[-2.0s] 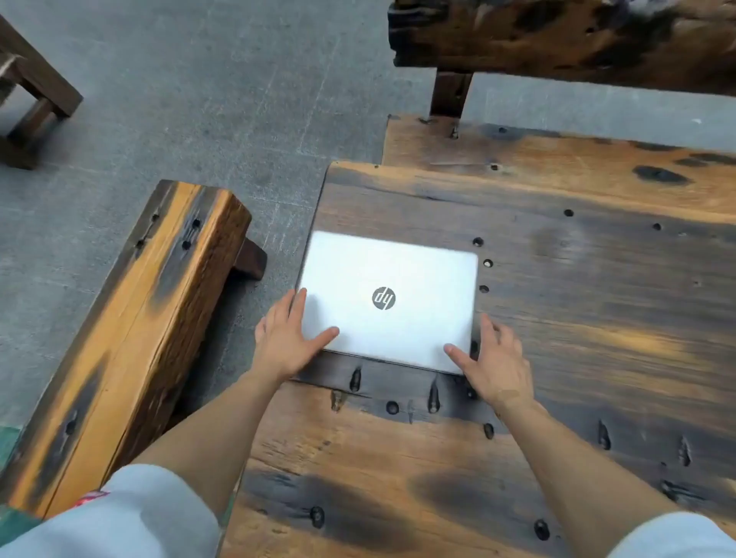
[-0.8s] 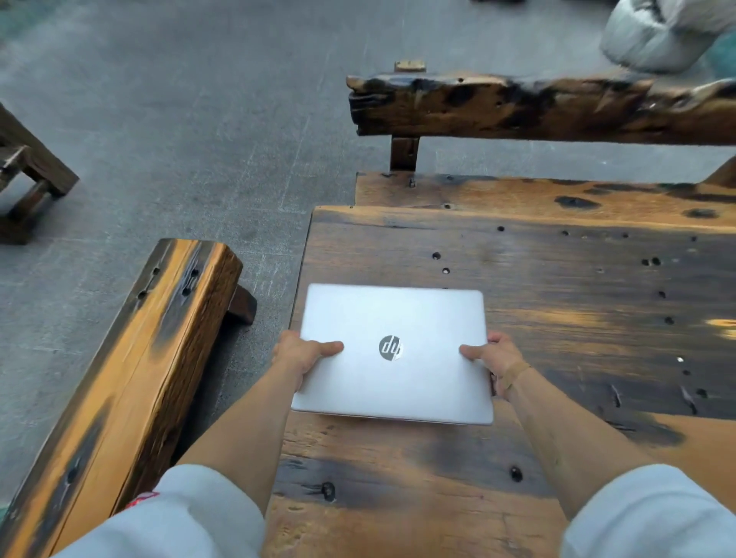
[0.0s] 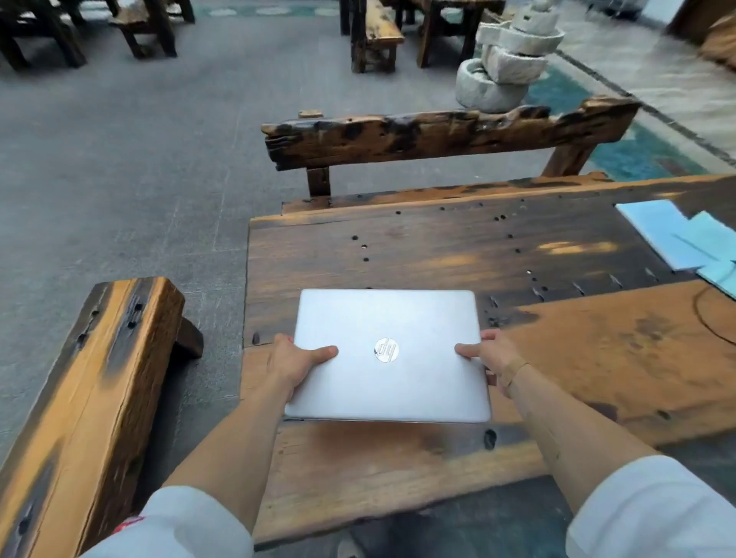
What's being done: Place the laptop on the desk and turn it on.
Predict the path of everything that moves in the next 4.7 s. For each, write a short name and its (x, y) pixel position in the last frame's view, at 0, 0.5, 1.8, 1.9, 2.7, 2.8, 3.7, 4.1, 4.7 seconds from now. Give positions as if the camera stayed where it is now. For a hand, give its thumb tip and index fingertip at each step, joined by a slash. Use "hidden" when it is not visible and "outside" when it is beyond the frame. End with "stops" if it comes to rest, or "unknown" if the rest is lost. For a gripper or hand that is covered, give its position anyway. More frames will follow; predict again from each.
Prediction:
silver HP laptop: (388, 353) (535, 386) outside outside (693, 316) (683, 312) (639, 304) (635, 303) (631, 306)
left hand: (337, 349)/(295, 344) (493, 366)/(449, 348) outside outside (656, 308)/(615, 312) (651, 308)/(612, 314) (609, 303)/(578, 310) (603, 305)/(580, 307) (599, 308)/(570, 312)
right hand: (455, 349)/(473, 338) (625, 408)/(645, 403) outside outside outside (730, 307)/(732, 303) (671, 296)/(671, 295) (668, 298)/(668, 296) (669, 302)/(665, 299)

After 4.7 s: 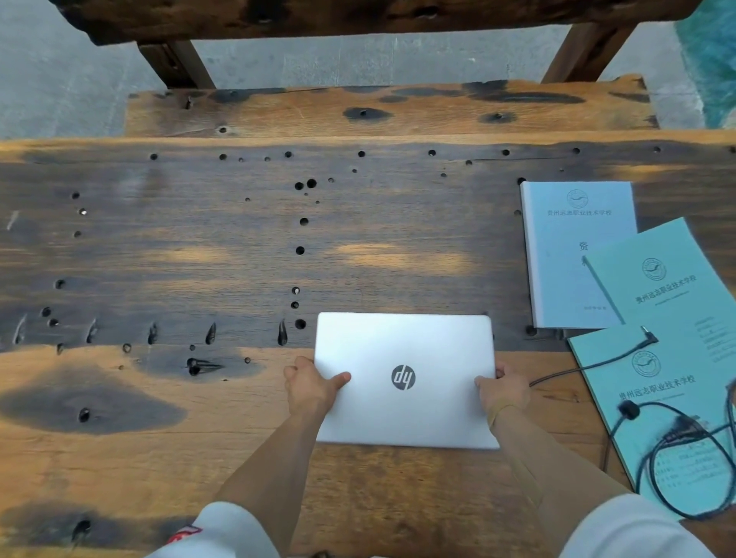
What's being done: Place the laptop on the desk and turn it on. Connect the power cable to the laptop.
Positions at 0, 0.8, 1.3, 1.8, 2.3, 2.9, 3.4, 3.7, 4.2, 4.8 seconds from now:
silver HP laptop: (405, 379) (405, 378) (405, 378) (405, 376) (411, 394) (404, 347) stops
black power adapter with cable: (684, 433) (684, 433) (684, 433) (684, 433) (684, 433) (684, 433) (684, 433) (684, 433) (684, 433) (728, 437)
left hand: (347, 375)/(310, 369) (401, 444)/(404, 378) (400, 442)/(414, 386) (397, 443)/(411, 395) (403, 398)/(408, 382) (405, 250)/(400, 247) (406, 264)/(405, 248) (442, 339)/(445, 313) (491, 389)/(475, 334) (501, 383)/(476, 327)
right hand: (480, 380)/(488, 369) (490, 440)/(495, 428) (510, 437)/(501, 425) (480, 489)/(479, 437) (501, 470)/(471, 428) (494, 470)/(468, 429) (487, 493)/(477, 443) (520, 488)/(517, 456) (613, 422)/(619, 401) (639, 346)/(659, 356)

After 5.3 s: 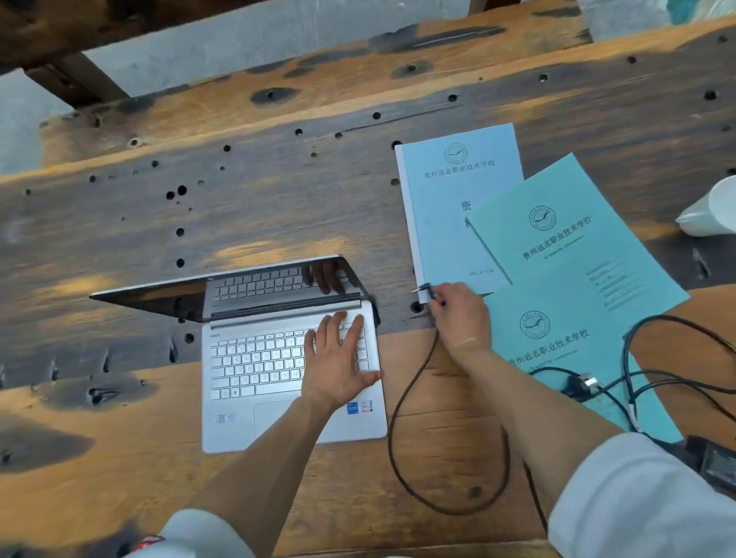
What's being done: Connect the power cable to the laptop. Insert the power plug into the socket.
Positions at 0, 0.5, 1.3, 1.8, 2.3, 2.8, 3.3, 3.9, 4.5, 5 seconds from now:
black power adapter with cable: (609, 397) (603, 400) (601, 398) (601, 398) (600, 398) (600, 401) (635, 410) stops
left hand: (382, 371)/(358, 318) (381, 372)/(358, 318) (381, 371)/(358, 315) (381, 371)/(358, 314) (380, 371)/(357, 314) (380, 369)/(358, 313) (377, 375)/(358, 316) (386, 426)/(372, 352) (531, 518)/(526, 421) (598, 460)/(563, 389)
right hand: (436, 299)/(436, 295) (397, 321)/(398, 316) (390, 322)/(393, 318) (389, 323)/(392, 317) (388, 322)/(390, 317) (384, 323)/(386, 325) (370, 352)/(383, 317) (437, 437)/(471, 375) outside outside

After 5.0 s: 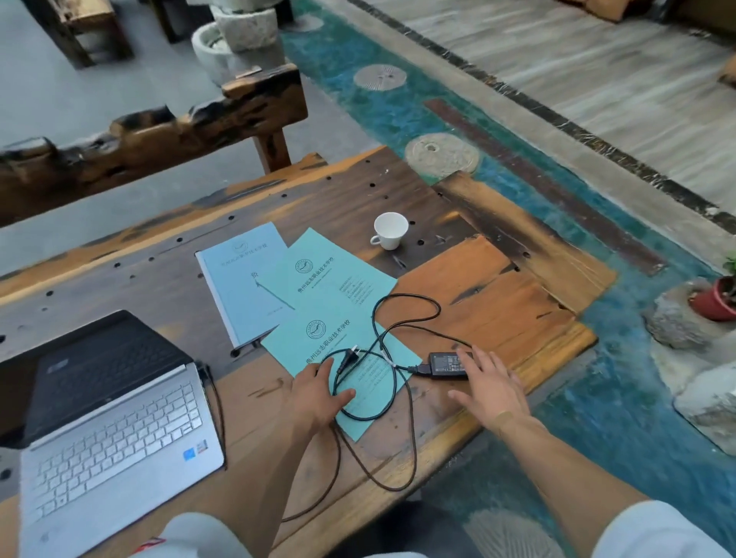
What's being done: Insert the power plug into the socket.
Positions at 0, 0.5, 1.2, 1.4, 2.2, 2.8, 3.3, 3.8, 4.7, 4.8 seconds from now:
black power adapter with cable: (420, 368) (423, 373) (431, 374) (447, 366) outside outside outside outside outside outside
left hand: (353, 384)/(328, 354) (350, 375)/(334, 365) (338, 360)/(334, 359) (337, 340)/(336, 340) (457, 365)/(459, 365) outside outside outside outside outside
right hand: (449, 387)/(461, 345) (457, 383)/(444, 347) (469, 381)/(456, 352) (483, 380)/(473, 348) outside outside outside outside outside outside

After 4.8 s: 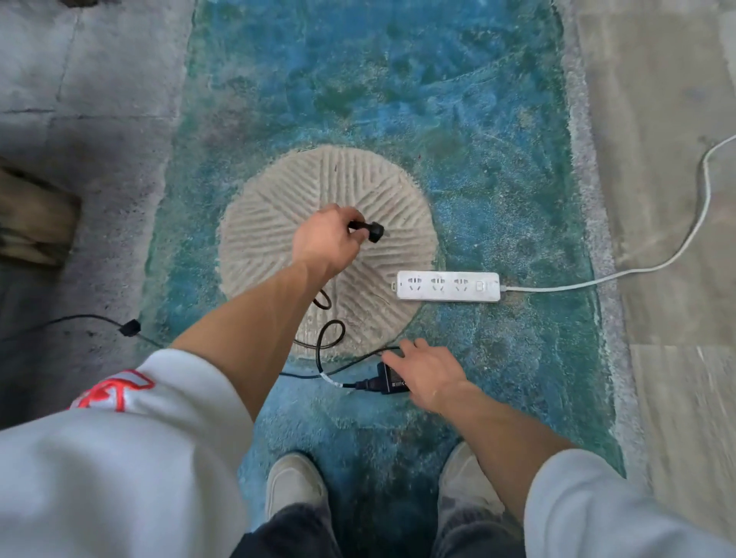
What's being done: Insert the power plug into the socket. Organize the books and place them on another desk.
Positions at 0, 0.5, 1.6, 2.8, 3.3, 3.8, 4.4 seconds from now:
black power adapter with cable: (389, 377) (397, 393) (404, 390) (402, 389) (399, 392) (209, 326) (209, 326)
left hand: (363, 227)/(359, 221) (393, 264)/(392, 254) (405, 284)/(401, 283) (417, 283)/(416, 279) (420, 292)/(414, 282) (418, 279)/(381, 229) unknown
right hand: (421, 387)/(394, 355) (387, 323)/(403, 315) (445, 299)/(443, 272) (439, 296)/(440, 268) (434, 299)/(442, 263) (450, 290)/(465, 231) unknown

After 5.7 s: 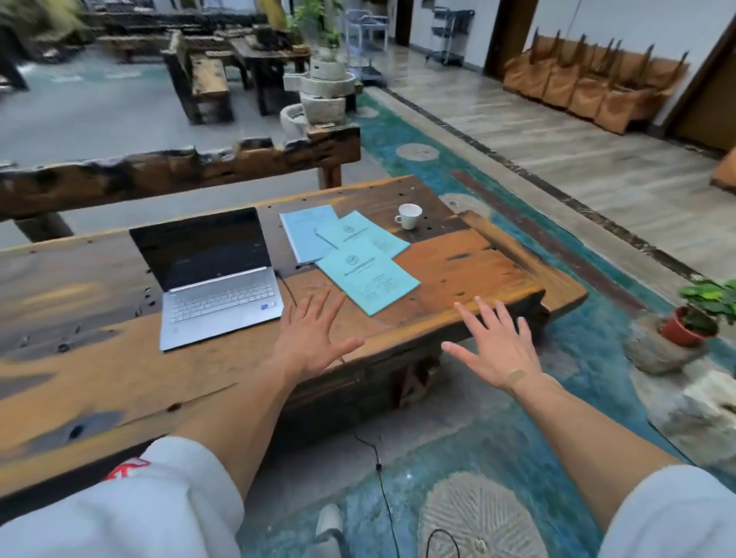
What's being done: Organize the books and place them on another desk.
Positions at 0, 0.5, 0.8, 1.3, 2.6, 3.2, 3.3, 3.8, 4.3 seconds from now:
green booklet: (367, 275) (367, 275) (367, 275) (367, 275) (367, 275) (369, 279) (370, 280) (371, 251) (364, 243)
left hand: (360, 332)/(340, 287) (320, 273)/(307, 248) (319, 264)/(305, 245) (348, 251)/(326, 238) (344, 262)/(318, 261) (342, 275)/(328, 282) (341, 277)/(333, 284) (344, 247)/(340, 251) (341, 241)/(335, 249)
right hand: (442, 340)/(455, 300) (385, 267)/(402, 243) (380, 257)/(395, 234) (398, 237)/(402, 220) (377, 248)/(380, 235) (377, 263)/(382, 259) (380, 263)/(382, 263) (377, 233)/(378, 234) (373, 225)/(374, 225)

